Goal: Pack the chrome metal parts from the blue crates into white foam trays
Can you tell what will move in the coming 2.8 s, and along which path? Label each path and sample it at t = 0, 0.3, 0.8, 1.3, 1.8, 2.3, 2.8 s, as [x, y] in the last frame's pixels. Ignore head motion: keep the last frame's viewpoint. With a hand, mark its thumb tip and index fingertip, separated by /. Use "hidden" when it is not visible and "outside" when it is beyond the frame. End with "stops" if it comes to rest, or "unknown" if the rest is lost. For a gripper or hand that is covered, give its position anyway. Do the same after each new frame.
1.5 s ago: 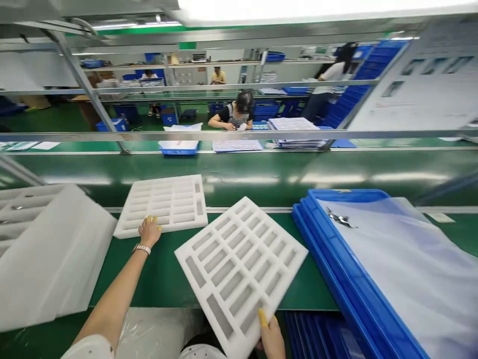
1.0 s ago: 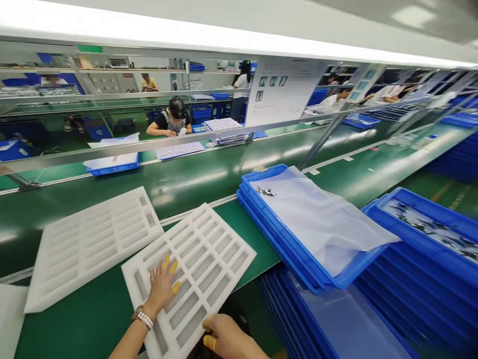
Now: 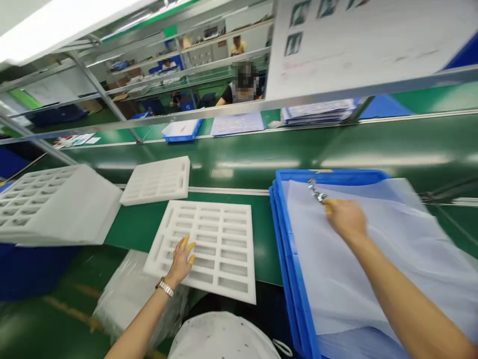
white foam tray: [207, 246] [207, 245] [208, 243] [209, 241] [207, 238] [197, 234] [195, 226]
blue crate with white liner sheet: [373, 269] [373, 269] [373, 269] [373, 269] [373, 269] [373, 269] [349, 268]
curved chrome metal part: [317, 191] [232, 254] [233, 288] [227, 283] [226, 276] [223, 268] [227, 270]
left hand: [190, 255]/[195, 243] [195, 258]/[200, 247] [203, 273]/[208, 259] [202, 271]/[207, 258] [202, 266]/[207, 254] [200, 258]/[206, 248] [237, 241]/[240, 235]
right hand: [330, 207]/[324, 207] [264, 277]/[255, 274] [256, 296]/[248, 303] [246, 284]/[240, 290] [241, 279]/[240, 283] [238, 275]/[236, 277] outside

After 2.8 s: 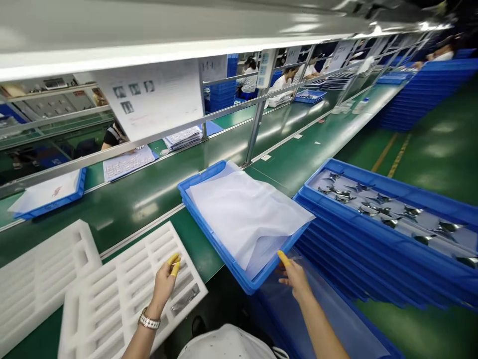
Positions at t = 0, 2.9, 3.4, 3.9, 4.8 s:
blue crate with white liner sheet: [243, 219] [361, 315] [346, 320] [335, 324] [329, 322]
left hand: [177, 262]/[178, 255] [258, 283]/[262, 266] [262, 287]/[262, 271] [267, 285]/[263, 265] [193, 257]/[196, 249]

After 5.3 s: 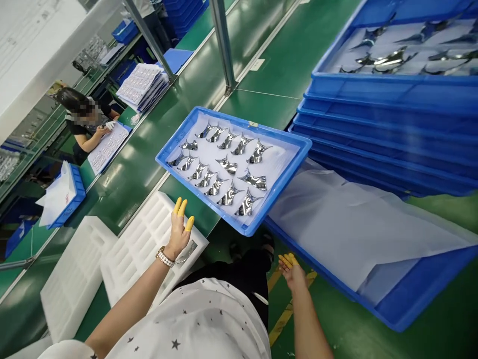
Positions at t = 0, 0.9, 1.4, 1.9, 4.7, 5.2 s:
blue crate with white liner sheet: [362, 234] [342, 223] [296, 232] stops
blue crate of chrome parts: [229, 167] [240, 169] [232, 169] [220, 167] hidden hidden
left hand: [192, 217]/[186, 201] [219, 218]/[221, 201] [197, 217]/[194, 200] [166, 229]/[165, 222] [218, 278]/[220, 279] [190, 294]/[194, 289]
right hand: [289, 254]/[288, 255] [298, 257]/[296, 248] [276, 234]/[276, 227] [252, 203]/[256, 190] unknown

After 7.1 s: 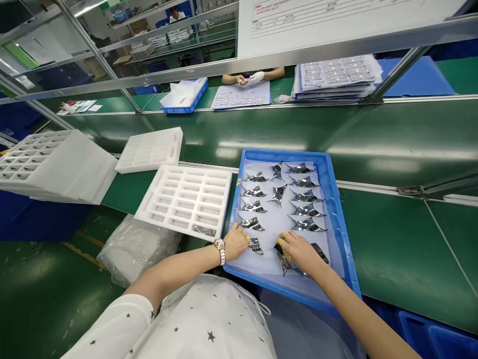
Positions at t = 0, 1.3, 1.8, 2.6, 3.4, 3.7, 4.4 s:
curved chrome metal part: [283, 258] hidden [211, 225] [209, 225] [213, 223] [213, 224] [204, 226]
curved chrome metal part: [254, 245] [186, 203] [178, 203] [178, 203] [183, 208] [184, 209] [199, 209]
left hand: [243, 244]/[246, 245] [178, 205]/[180, 207] [170, 205]/[172, 207] [171, 202]/[174, 205] [176, 207]/[178, 209] [176, 208]/[178, 210] [194, 206]/[197, 209]

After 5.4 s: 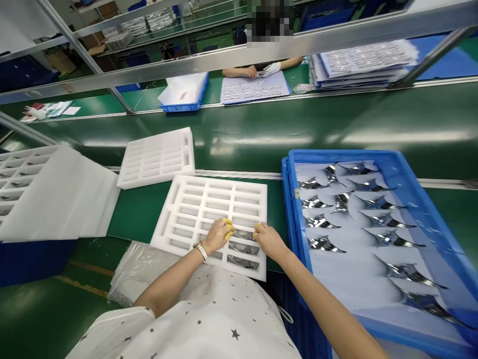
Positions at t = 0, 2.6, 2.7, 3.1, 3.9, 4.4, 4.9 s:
curved chrome metal part: [323, 244] hidden [370, 245] [245, 224] [244, 224] [249, 224] [249, 224]
curved chrome metal part: [319, 221] [341, 215] [335, 205] [225, 194] [234, 209] [248, 212] [247, 210]
left hand: [231, 232]/[234, 231] [326, 209]/[325, 213] [311, 197]/[311, 197] [215, 202]/[217, 201] [222, 212]/[226, 210] [232, 206]/[232, 210] [236, 205]/[243, 200]

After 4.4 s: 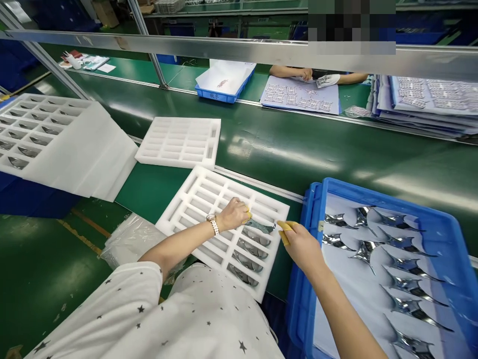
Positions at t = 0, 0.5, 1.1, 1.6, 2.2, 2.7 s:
left hand: [246, 215]/[245, 218] [250, 214]/[259, 212] [239, 221]/[247, 220] [238, 217]/[245, 217] [362, 298]/[363, 295] [412, 346]/[403, 345]
right hand: [283, 231]/[280, 230] [277, 229]/[273, 233] [269, 232]/[268, 236] [268, 233]/[266, 236] outside outside

